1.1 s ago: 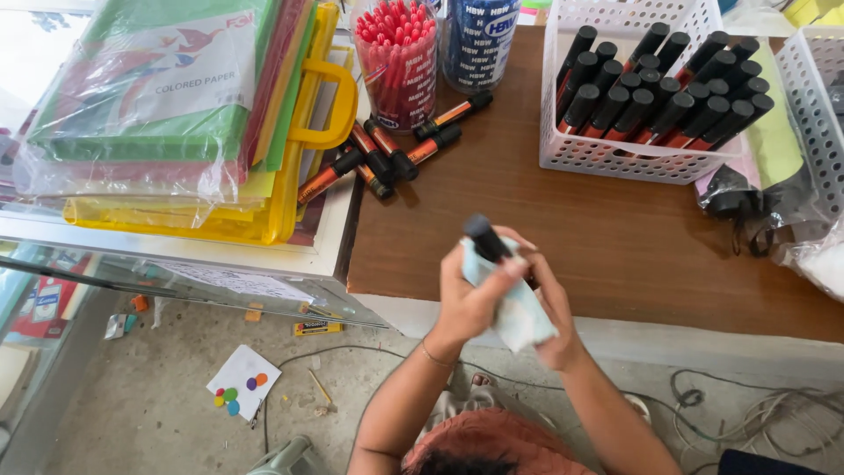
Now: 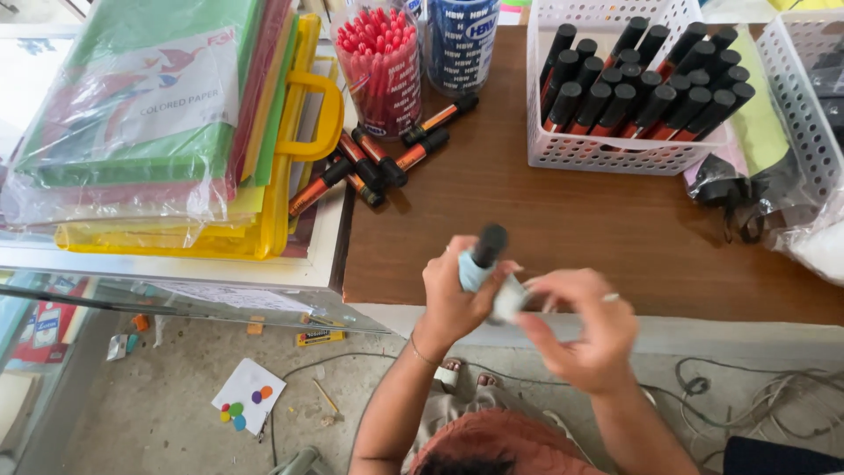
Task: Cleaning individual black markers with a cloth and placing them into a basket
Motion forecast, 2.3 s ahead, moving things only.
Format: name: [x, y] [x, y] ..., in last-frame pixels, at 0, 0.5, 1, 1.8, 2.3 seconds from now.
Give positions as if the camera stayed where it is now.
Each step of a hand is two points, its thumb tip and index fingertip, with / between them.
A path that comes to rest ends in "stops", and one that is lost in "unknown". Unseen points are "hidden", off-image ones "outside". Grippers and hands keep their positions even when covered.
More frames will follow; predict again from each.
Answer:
black marker with orange label: [494, 264] [694, 145] hidden hidden hidden
light blue cloth: [496, 288] [463, 282] [405, 232] [409, 224] [406, 203]
left hand: [509, 268]/[486, 259] [472, 263]/[451, 252] [406, 208]/[389, 181] [394, 210]/[399, 167] [392, 171]/[396, 170]
right hand: [515, 313]/[530, 288] [730, 174]/[688, 167] unknown

